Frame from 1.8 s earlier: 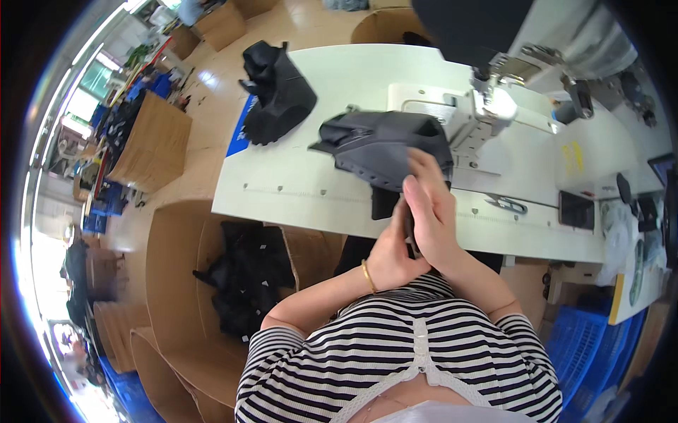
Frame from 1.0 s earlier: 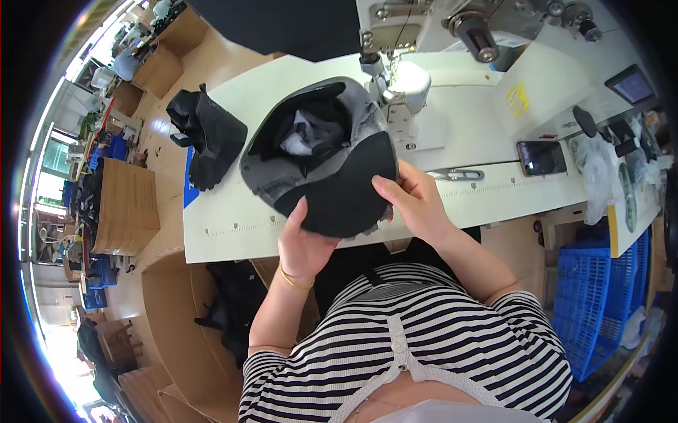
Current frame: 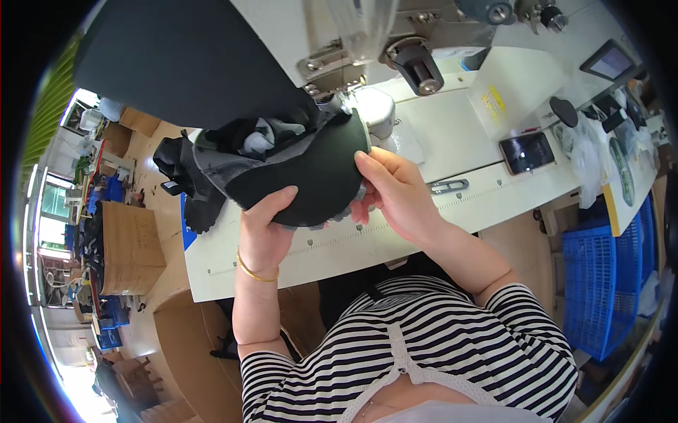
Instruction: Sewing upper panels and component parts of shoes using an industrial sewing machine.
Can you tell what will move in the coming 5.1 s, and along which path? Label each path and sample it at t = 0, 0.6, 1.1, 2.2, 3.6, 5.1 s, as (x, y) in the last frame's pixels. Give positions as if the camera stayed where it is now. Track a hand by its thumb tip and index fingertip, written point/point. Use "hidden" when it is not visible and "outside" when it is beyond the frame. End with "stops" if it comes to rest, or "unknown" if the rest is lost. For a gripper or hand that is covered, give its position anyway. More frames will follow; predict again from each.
black shoe upper with grey lining: (288, 164) (287, 165) (280, 155) (273, 159) (277, 177) (280, 171)
left hand: (287, 197)/(302, 176) (299, 203)/(305, 172) (301, 185)/(301, 150) (338, 145)/(349, 149) (202, 133)/(231, 118) (175, 169)/(210, 134)
right hand: (364, 156)/(348, 177) (363, 170)/(347, 187) (358, 146)/(344, 166) (355, 140)/(353, 161) (345, 154)/(325, 166) (358, 146)/(362, 173)

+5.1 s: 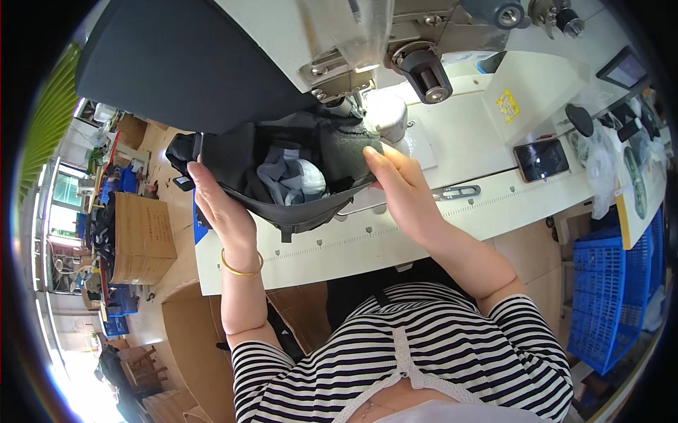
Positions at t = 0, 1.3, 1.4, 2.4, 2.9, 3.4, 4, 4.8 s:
black shoe upper with grey lining: (182, 157) (220, 183) (220, 183) (290, 204) (296, 188) (299, 165) (301, 163) (297, 155)
left hand: (183, 168)/(219, 132) (190, 153)/(171, 160) (188, 155)/(172, 165) (240, 239)/(273, 219) (304, 230)/(300, 210) (296, 184)/(297, 165) (296, 186)/(301, 167) (298, 169)/(303, 151)
right hand: (368, 148)/(372, 175) (331, 236)/(322, 237) (330, 236)/(322, 237) (337, 168)/(336, 177) (367, 198)/(362, 212) (374, 157)/(367, 177) (372, 168)/(361, 189) (369, 148)/(359, 172)

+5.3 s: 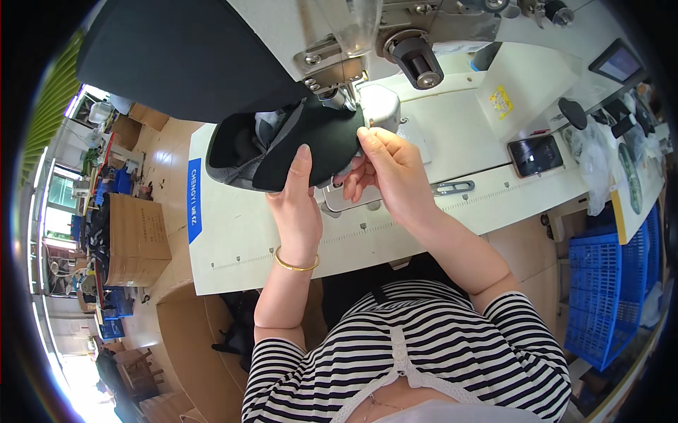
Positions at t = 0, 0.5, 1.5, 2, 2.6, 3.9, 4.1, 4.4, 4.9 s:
black shoe upper with grey lining: (286, 145) (290, 151) (292, 163) (289, 170) (287, 162) (216, 203) (209, 200) (209, 172) hidden
left hand: (299, 151)/(298, 136) (324, 149)/(342, 140) (223, 118)/(254, 114) (204, 142)/(233, 126) (195, 159)/(217, 139) (192, 221)/(195, 202) (195, 221)/(195, 201) (185, 172)/(187, 142) (293, 158)/(299, 149)
right hand: (364, 131)/(353, 160) (366, 129)/(352, 154) (349, 161)/(330, 171) (359, 157)/(339, 155) (365, 155)/(354, 170) (357, 215)/(343, 210) (368, 223)/(355, 221) (394, 235)/(388, 234) (389, 246)/(385, 241)

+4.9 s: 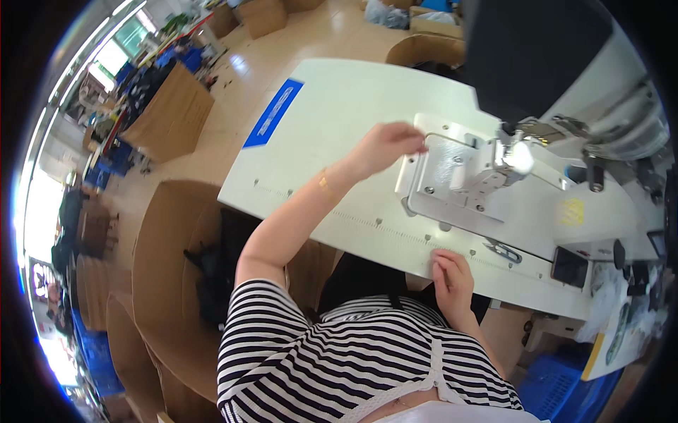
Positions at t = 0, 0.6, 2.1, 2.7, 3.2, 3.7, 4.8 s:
large open cardboard box of shoe uppers: (199, 270) (229, 292) (193, 238) (205, 253) (216, 244) (214, 251) (246, 296)
left hand: (420, 144)/(424, 140) (332, 281)/(321, 271) (200, 299)/(189, 305) (245, 216)/(237, 224) (190, 317)/(188, 311) (197, 348)/(198, 344) (279, 263)/(267, 267)
right hand: (440, 265)/(440, 260) (347, 247)/(344, 243) (355, 251)/(352, 246) (357, 255)/(352, 250) (359, 260)/(354, 256) (362, 263)/(358, 258) (338, 234)/(334, 227)

